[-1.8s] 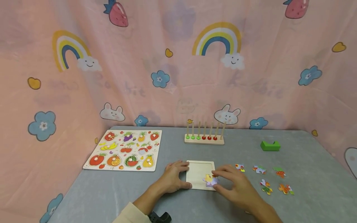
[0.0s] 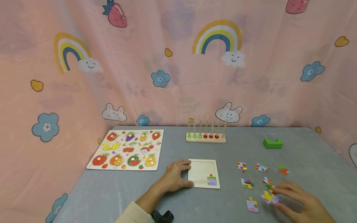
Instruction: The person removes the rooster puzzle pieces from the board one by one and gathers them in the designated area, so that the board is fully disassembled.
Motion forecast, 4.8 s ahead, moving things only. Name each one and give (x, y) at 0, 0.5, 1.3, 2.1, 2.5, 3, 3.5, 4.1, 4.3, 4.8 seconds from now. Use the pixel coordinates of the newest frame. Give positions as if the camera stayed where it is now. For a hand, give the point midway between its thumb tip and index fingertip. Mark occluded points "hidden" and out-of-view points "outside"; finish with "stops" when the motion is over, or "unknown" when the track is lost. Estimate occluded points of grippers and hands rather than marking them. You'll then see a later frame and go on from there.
yellow and purple puzzle piece: (270, 198) (275, 202) (276, 206) stops
right hand: (275, 197) (278, 200) (280, 205) (270, 184) (248, 175) (226, 167) (216, 169) (213, 174) (213, 175) (212, 178)

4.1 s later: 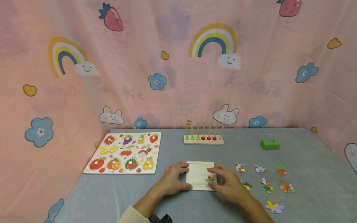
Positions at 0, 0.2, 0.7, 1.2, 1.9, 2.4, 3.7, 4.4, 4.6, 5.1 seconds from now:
green and purple corner puzzle piece: (210, 183) (210, 183) (210, 183) (210, 183) (210, 183) (212, 181) (244, 183) (271, 193) (277, 195) (286, 199)
right hand: (211, 176) (212, 177) (210, 180) (210, 180) (212, 180) (214, 178) (249, 182) (272, 190) (279, 192) (288, 194)

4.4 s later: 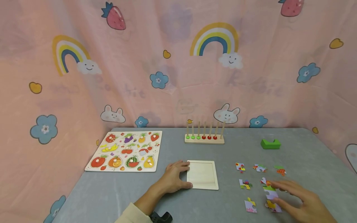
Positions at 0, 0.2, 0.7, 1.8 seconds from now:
green and purple corner puzzle piece: (271, 193) (277, 195) (286, 198) (295, 203)
right hand: (272, 190) (279, 192) (288, 194) (298, 198)

